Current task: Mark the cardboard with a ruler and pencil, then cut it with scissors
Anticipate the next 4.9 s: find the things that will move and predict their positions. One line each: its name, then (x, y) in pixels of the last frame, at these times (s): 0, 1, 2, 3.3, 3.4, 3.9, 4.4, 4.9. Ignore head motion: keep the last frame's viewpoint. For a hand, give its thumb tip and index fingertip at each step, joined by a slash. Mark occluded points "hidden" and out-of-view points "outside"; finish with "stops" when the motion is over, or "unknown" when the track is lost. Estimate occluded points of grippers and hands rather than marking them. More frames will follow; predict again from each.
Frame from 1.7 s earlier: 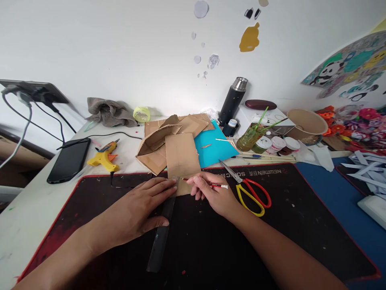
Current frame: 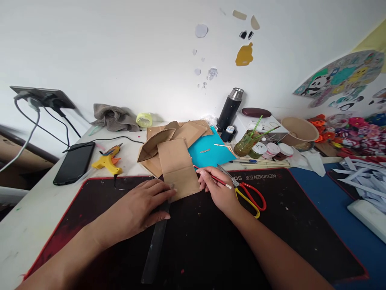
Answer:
rectangular brown cardboard piece: (179, 168) (179, 168) (187, 172) (173, 182) (173, 182) (167, 175) (161, 201) (160, 148)
left hand: (170, 214)/(179, 196) (169, 212)/(177, 192) (168, 213)/(176, 194) (160, 176)/(160, 186) (160, 175)/(159, 186) (152, 171)/(155, 172) (143, 171)/(138, 176) (137, 159)/(135, 157)
right hand: (201, 170)/(196, 174) (200, 171)/(197, 170) (201, 172)/(200, 173) (196, 181)/(194, 181) (195, 182)/(193, 182) (197, 179)/(195, 178) (196, 181)/(193, 183) (202, 170)/(198, 173)

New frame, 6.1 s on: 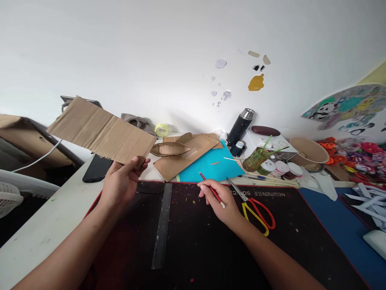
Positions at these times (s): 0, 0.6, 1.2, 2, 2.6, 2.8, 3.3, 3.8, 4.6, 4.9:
rectangular brown cardboard piece: (103, 133) (123, 138) (128, 136) (154, 142) (180, 156) (180, 155) (176, 150) (151, 142) (156, 145) (155, 144)
red pencil: (212, 190) (208, 181) (212, 180) (204, 181) stops
left hand: (141, 156)/(133, 158) (142, 156)/(137, 155) (144, 156)/(137, 157) (159, 166)/(157, 161) (180, 182)/(177, 177) (181, 184)/(177, 177) (178, 182)/(172, 179) (161, 167)/(156, 166) (161, 167)/(159, 168) (160, 167)/(159, 167)
right hand: (202, 185)/(198, 189) (202, 178)/(199, 177) (208, 181)/(205, 174) (207, 177)/(201, 175) (192, 184)/(197, 196) (189, 186)/(195, 195) (187, 188)/(189, 192) (224, 180)/(221, 183) (254, 212)/(246, 205) (248, 210)/(246, 207)

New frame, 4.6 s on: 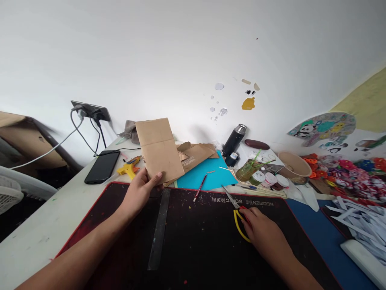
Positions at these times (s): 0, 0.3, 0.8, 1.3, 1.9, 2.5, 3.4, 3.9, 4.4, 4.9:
rectangular brown cardboard piece: (160, 151) (160, 151) (175, 164) (174, 160) (154, 146) (142, 141) (152, 147) (135, 143) (145, 146) (149, 148)
scissors with red and yellow handles: (238, 210) (237, 209) (200, 198) (180, 198) (182, 190) (174, 199) (169, 195) (175, 198) (209, 223) (199, 213)
left hand: (164, 171)/(160, 172) (164, 171)/(161, 172) (169, 179)/(172, 174) (164, 172)/(168, 167) (151, 160)/(151, 167) (147, 159)/(143, 163) (158, 167)/(152, 171) (143, 159)/(139, 162) (152, 163)/(145, 165) (154, 164)/(149, 167)
right hand: (245, 219)/(238, 212) (240, 216)/(238, 214) (205, 195)/(204, 199) (180, 193)/(178, 197) (187, 191)/(174, 190) (176, 212)/(165, 207) (165, 203)/(163, 200) (168, 212)/(169, 203) (222, 241)/(208, 220) (166, 225)/(163, 224)

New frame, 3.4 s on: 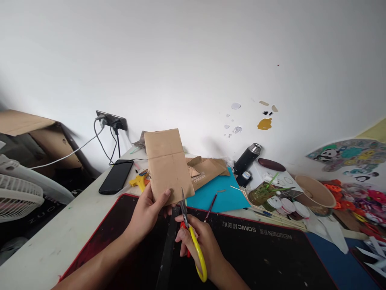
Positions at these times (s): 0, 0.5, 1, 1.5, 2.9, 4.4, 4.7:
rectangular brown cardboard piece: (169, 166) (153, 160) (162, 163) (165, 166) (154, 158) (161, 165) (164, 166)
clear plastic ruler: (169, 246) (169, 246) (169, 246) (168, 252) (183, 199) (202, 202) (199, 193)
scissors with red and yellow handles: (188, 227) (193, 231) (224, 258) (222, 255) stops
left hand: (175, 189)/(166, 189) (160, 178)/(154, 179) (168, 182)/(160, 182) (170, 184)/(162, 184) (164, 183)/(161, 184) (167, 182)/(163, 186) (169, 184)/(166, 186)
right hand: (178, 227)/(174, 221) (179, 237)/(180, 225) (235, 278)/(219, 248) (175, 250)/(171, 248) (185, 200)/(183, 201) (201, 184)/(198, 189) (203, 178)/(207, 188)

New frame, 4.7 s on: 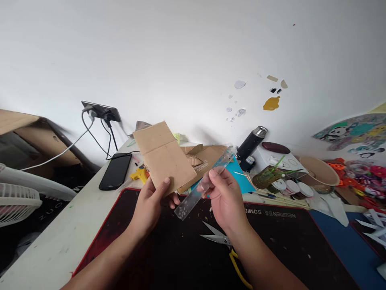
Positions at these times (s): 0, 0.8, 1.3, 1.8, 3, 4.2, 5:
rectangular brown cardboard piece: (165, 158) (155, 147) (167, 148) (163, 147) (156, 151) (156, 152) (110, 133)
clear plastic ruler: (205, 184) (203, 188) (206, 191) (200, 211) (198, 188) (198, 188) (188, 223)
left hand: (172, 177)/(169, 178) (182, 182)/(170, 180) (185, 187)/(172, 193) (184, 185)/(175, 192) (181, 182)/(179, 185) (181, 182)/(178, 185) (157, 166)/(150, 165)
right hand: (210, 169)/(213, 178) (203, 180)/(204, 193) (206, 209)/(207, 222) (199, 209)/(202, 221) (195, 186)/(196, 198) (195, 185)/(197, 197) (188, 223)/(187, 226)

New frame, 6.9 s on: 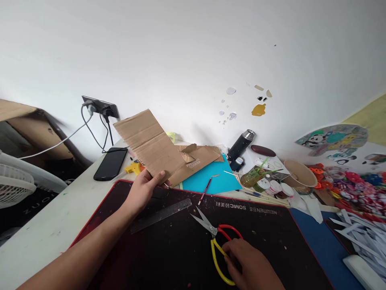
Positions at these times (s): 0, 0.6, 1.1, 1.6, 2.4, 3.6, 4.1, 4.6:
rectangular brown cardboard piece: (150, 147) (154, 148) (154, 150) (156, 151) (166, 156) (165, 151) stops
scissors with red and yellow handles: (217, 234) (216, 234) (214, 233) (210, 230) (177, 197) (190, 195) stops
right hand: (230, 259)/(223, 260) (229, 255)/(220, 239) unknown

